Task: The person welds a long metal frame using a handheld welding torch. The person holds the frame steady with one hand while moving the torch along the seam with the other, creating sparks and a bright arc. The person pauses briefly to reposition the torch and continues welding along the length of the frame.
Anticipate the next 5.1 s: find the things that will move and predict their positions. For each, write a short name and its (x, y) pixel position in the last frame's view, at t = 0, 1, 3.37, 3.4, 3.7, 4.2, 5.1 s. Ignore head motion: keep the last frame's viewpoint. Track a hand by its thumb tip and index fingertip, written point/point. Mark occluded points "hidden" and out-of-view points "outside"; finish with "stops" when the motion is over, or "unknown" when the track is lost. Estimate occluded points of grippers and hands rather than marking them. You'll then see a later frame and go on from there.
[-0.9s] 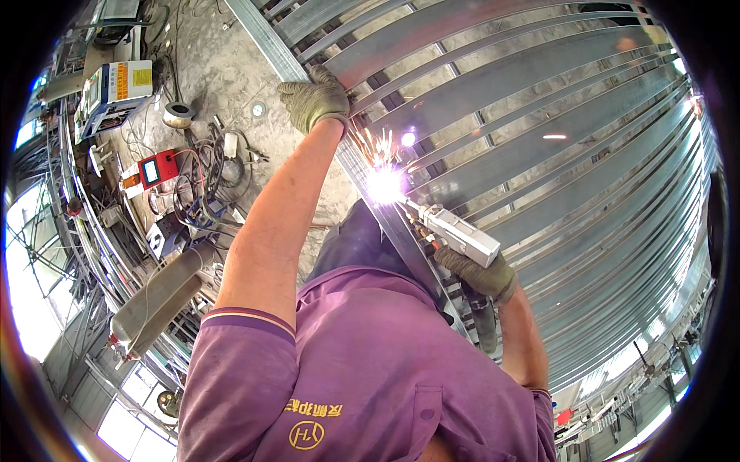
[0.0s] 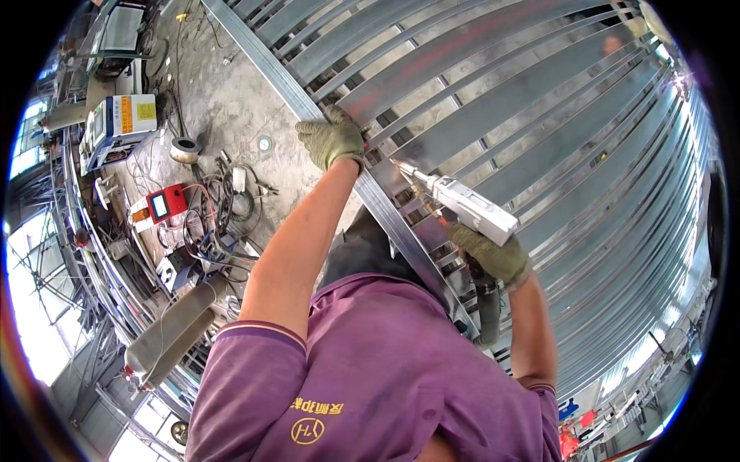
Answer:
silver handheld welding torch: (469, 208) (447, 214) (452, 218) (452, 218) (453, 219) (452, 221) (442, 225)
left hand: (333, 106)/(296, 128) (290, 64)/(277, 86) (291, 67)/(278, 85) (291, 67)/(278, 85) (292, 67)/(277, 85) (289, 67)/(277, 86) (285, 72)/(276, 91)
right hand: (450, 234)/(450, 222) (430, 238)/(429, 217) (437, 245)/(436, 222) (437, 245)/(436, 223) (438, 246)/(437, 222) (438, 248)/(439, 224) (426, 247)/(426, 221)

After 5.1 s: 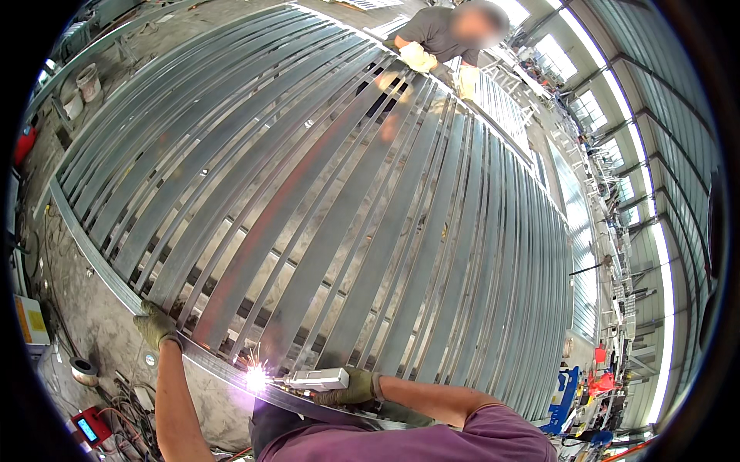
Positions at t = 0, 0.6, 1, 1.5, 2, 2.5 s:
silver handheld welding torch: (318, 380) (319, 381) (327, 379) (336, 376) stops
right hand: (316, 402)/(306, 383) (317, 403)/(308, 385) (327, 403)/(315, 387) (339, 401)/(328, 386) stops

